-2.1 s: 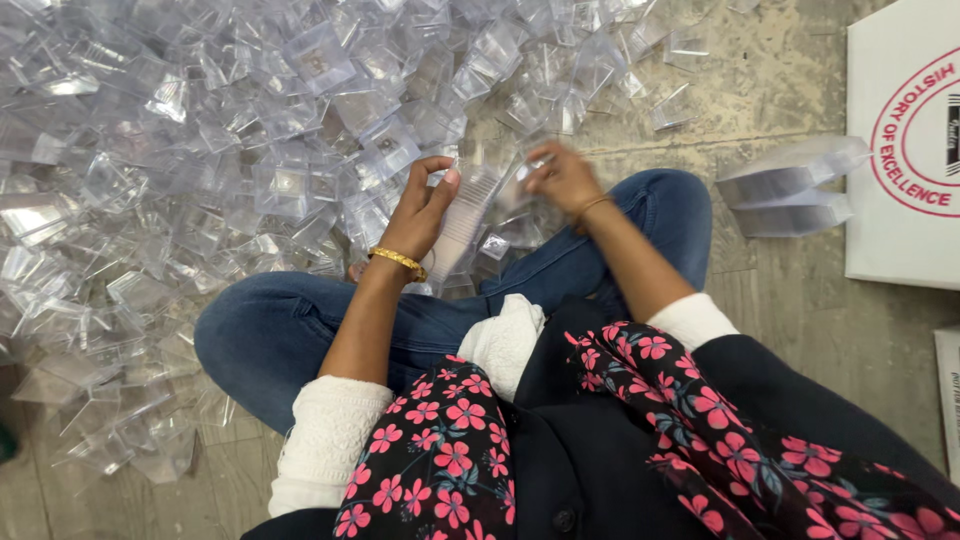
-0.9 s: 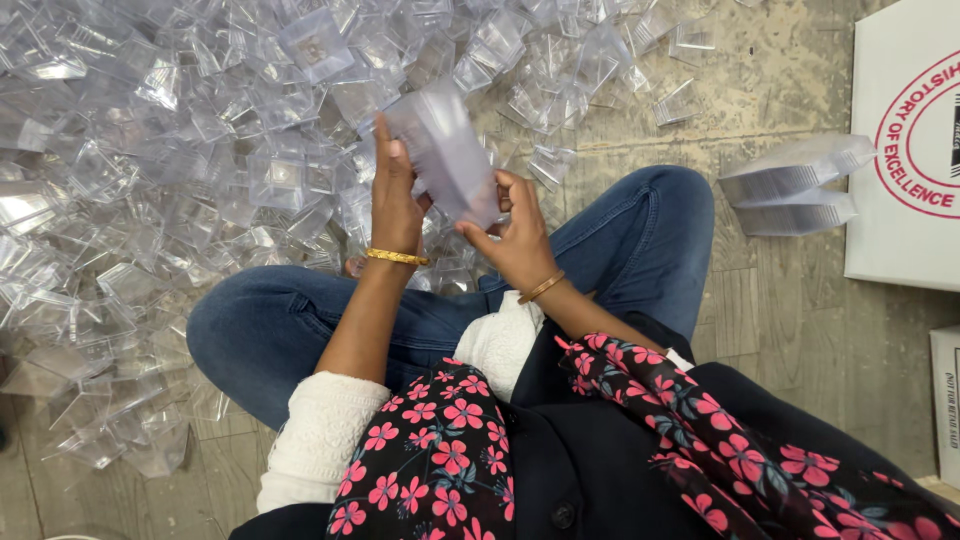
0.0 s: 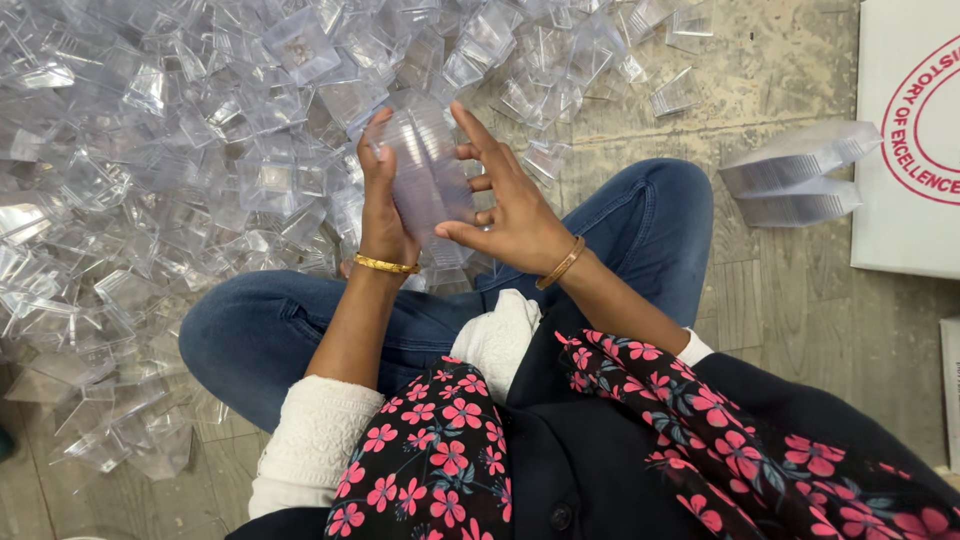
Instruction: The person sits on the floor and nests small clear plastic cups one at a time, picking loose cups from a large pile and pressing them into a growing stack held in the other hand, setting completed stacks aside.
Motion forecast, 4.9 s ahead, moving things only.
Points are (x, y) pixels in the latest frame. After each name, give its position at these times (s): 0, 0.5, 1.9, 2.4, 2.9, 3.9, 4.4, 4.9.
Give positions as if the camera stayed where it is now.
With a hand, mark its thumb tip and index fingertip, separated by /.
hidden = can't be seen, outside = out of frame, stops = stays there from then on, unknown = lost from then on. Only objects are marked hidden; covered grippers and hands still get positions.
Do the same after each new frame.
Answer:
stack of clear plastic cups: (429, 183) (437, 173) (442, 185) (445, 192) (446, 195) (410, 143) stops
left hand: (380, 149)/(386, 110) (423, 161)/(384, 115) (414, 151)/(386, 128) (412, 153)/(392, 134) (388, 148)/(367, 134) (433, 164)/(336, 99) (434, 166)/(343, 100) (427, 162)/(336, 99)
right hand: (436, 237)/(461, 105) (469, 204)/(475, 131) (478, 216)/(462, 147) (478, 219)/(460, 142) (509, 234)/(489, 171) (472, 203)/(472, 151) (462, 189)/(460, 164) (461, 192)/(455, 173)

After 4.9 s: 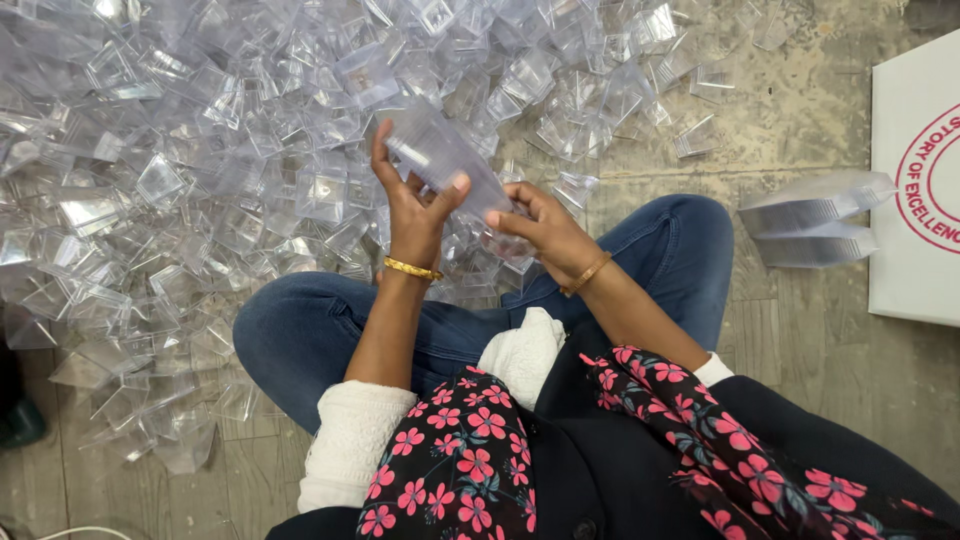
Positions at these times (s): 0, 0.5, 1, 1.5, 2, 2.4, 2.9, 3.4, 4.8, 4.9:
stack of clear plastic cups: (450, 168) (455, 165) (439, 163) (412, 155) (450, 186) (517, 244) (501, 227) (750, 193) (799, 228) (799, 228)
clear plastic cup: hidden hidden (500, 240) (614, 202) (551, 226) (564, 160) hidden hidden hidden hidden
left hand: (464, 185)/(385, 124) (471, 189)/(396, 127) (454, 179)/(375, 129) (426, 169)/(344, 135) (398, 164)/(404, 122) (519, 223)/(518, 166) (478, 187)/(479, 153) (438, 178)/(460, 177) (473, 140)/(488, 129) (431, 139)/(447, 136)
right hand: (492, 216)/(486, 199) (489, 216)/(477, 196) (503, 229)/(489, 200) (579, 200)/(570, 179) (551, 273)/(596, 186) (584, 148)/(600, 134) (498, 252)/(529, 169) (733, 208)/(685, 159) (563, 166)/(580, 148) (565, 167)/(578, 153)

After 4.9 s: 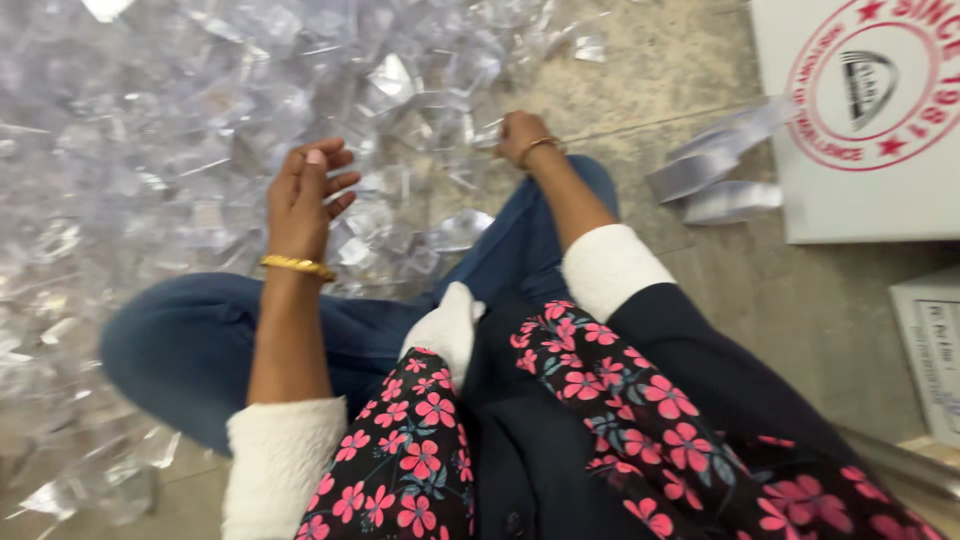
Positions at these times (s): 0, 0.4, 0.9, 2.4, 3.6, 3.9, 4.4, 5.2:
stack of clear plastic cups: hidden hidden hidden (369, 202) (374, 201) (383, 206) (363, 191) (359, 180)
clear plastic cup: hidden hidden hidden hidden hidden (472, 176) (504, 181) hidden
left hand: (316, 147)/(338, 141) (357, 153)/(367, 143) (313, 143)/(321, 134) (343, 161)/(377, 165) (326, 148)/(389, 177) (368, 173)/(386, 181) (367, 166)/(347, 180) (372, 187)/(357, 150)
right hand: (488, 152)/(498, 136) (529, 111)/(532, 104) (493, 148)/(493, 142) (431, 209)/(403, 191) (419, 222)/(409, 180) (400, 224)/(388, 195) (513, 163)/(542, 159) (453, 203)/(472, 192)

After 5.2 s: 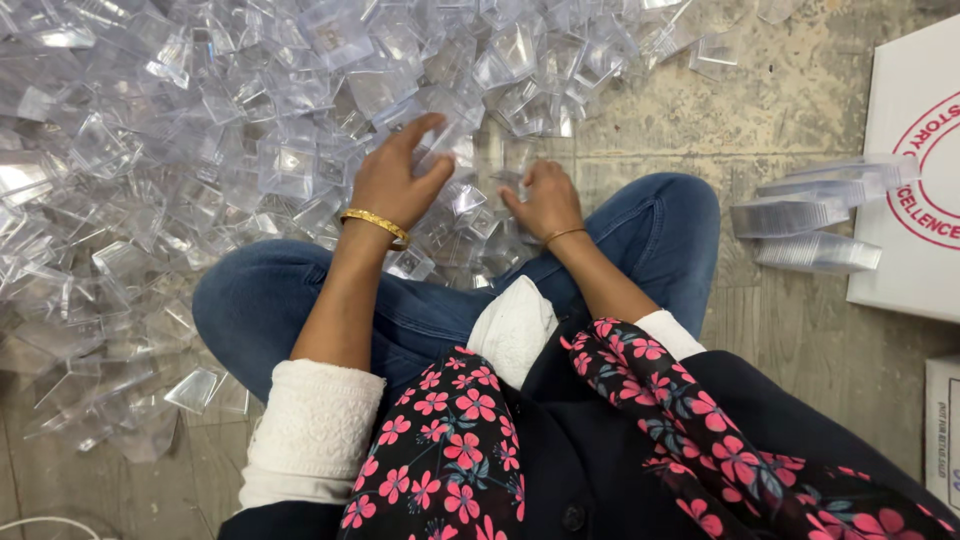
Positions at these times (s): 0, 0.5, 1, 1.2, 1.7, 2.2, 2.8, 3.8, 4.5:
stack of clear plastic cups: (438, 150) (458, 199) (418, 171) (445, 201) (414, 173) (440, 196) (444, 205) (439, 204) (440, 199)
clear plastic cup: (511, 180) (476, 176) hidden hidden hidden hidden hidden hidden hidden
clear plastic cup: hidden hidden (514, 175) (480, 159) hidden hidden hidden hidden hidden
clear plastic cup: hidden hidden hidden hidden (463, 197) (490, 150) hidden hidden hidden
left hand: (452, 161)/(441, 117) (472, 166)/(468, 145) (436, 143)/(406, 137) (459, 159)/(447, 128) (402, 110)/(398, 121) (457, 159)/(442, 136) (459, 163)/(454, 141) (457, 166)/(453, 135) (447, 161)/(450, 127)
right hand: (508, 187)/(530, 180) (475, 166)/(474, 169) (521, 160)/(521, 150) (499, 169)/(485, 159) (472, 214)/(465, 199) (511, 142)/(508, 138) (460, 167)/(458, 161) (488, 154)/(478, 160) (534, 146)/(533, 124)

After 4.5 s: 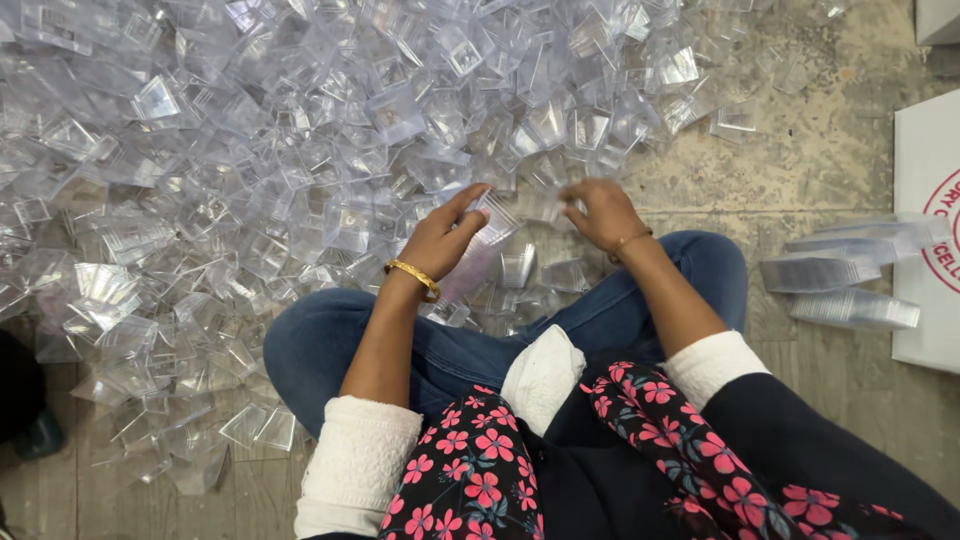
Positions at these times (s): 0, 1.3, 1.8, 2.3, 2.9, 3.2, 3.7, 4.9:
stack of clear plastic cups: (475, 251) (454, 230) (474, 236) (452, 237) (438, 221) (450, 218) (437, 181) (422, 179)
clear plastic cup: hidden hidden hidden hidden (458, 105) (468, 178) hidden hidden
left hand: (483, 217)/(486, 186) (446, 172)/(461, 173) (476, 196)/(465, 163) (453, 191)/(448, 175) (427, 184)/(422, 169) (437, 173)/(449, 153) (393, 154)/(385, 116) (372, 163)/(383, 134)
right hand: (564, 202)/(563, 182) (537, 150)/(540, 110) (527, 180)/(511, 174) (489, 145)/(479, 140) (468, 79)/(467, 75) (481, 163)/(477, 160) (464, 257)/(470, 201) (460, 263)/(476, 204)

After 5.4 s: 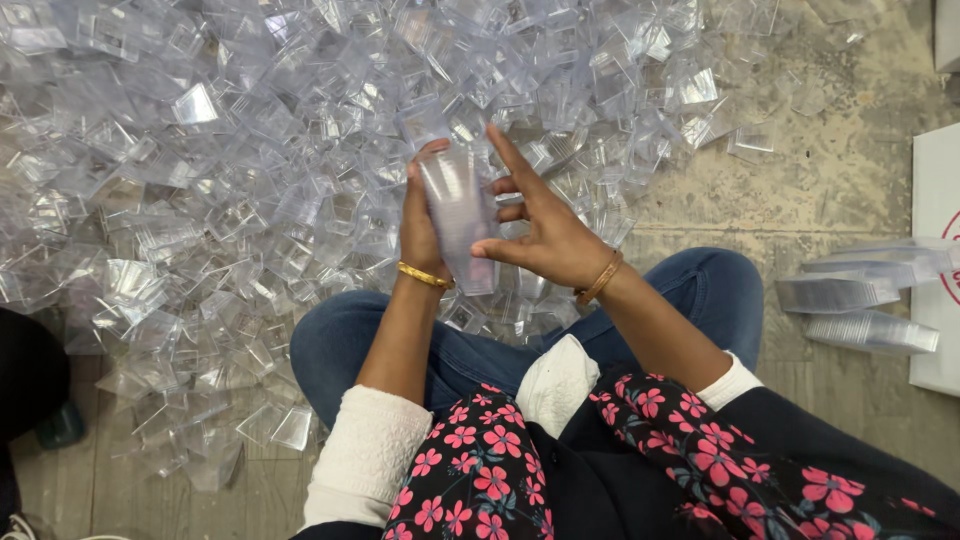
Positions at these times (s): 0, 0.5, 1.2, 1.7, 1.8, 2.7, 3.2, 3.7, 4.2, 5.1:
stack of clear plastic cups: (459, 219) (760, 244) (807, 265) stops
left hand: (405, 166)/(444, 145) (430, 168)/(468, 164) (179, 419)/(138, 448) (301, 186)/(260, 153) (332, 174)/(290, 131) (270, 368)/(211, 311) (356, 238)/(350, 181) (459, 176)/(433, 108) (465, 202)/(431, 113) (442, 167)/(431, 127)
right hand: (476, 261)/(491, 134) (742, 226)/(721, 214) (575, 244)/(578, 220) (600, 222)/(608, 199) (605, 214)/(615, 190) (613, 207)/(631, 183) (603, 213)/(632, 181) (597, 214)/(626, 180) (599, 215)/(627, 180) (604, 141)/(603, 126)

